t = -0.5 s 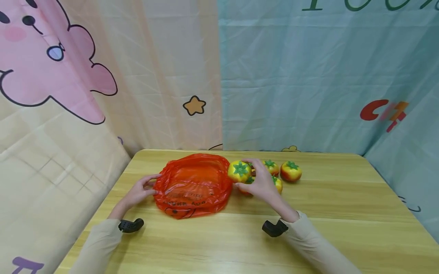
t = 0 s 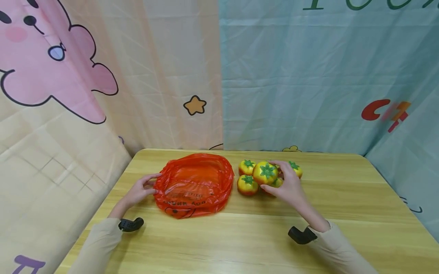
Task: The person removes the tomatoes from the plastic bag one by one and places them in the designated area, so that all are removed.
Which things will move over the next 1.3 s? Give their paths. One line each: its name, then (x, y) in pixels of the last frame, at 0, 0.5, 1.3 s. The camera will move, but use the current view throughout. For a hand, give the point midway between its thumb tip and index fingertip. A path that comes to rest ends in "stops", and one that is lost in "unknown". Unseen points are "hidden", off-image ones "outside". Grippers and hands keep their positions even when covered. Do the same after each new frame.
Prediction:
yellow-red tomato with green top: (265, 173) (286, 179) (299, 190)
right hand: (264, 175) (286, 180) (300, 190)

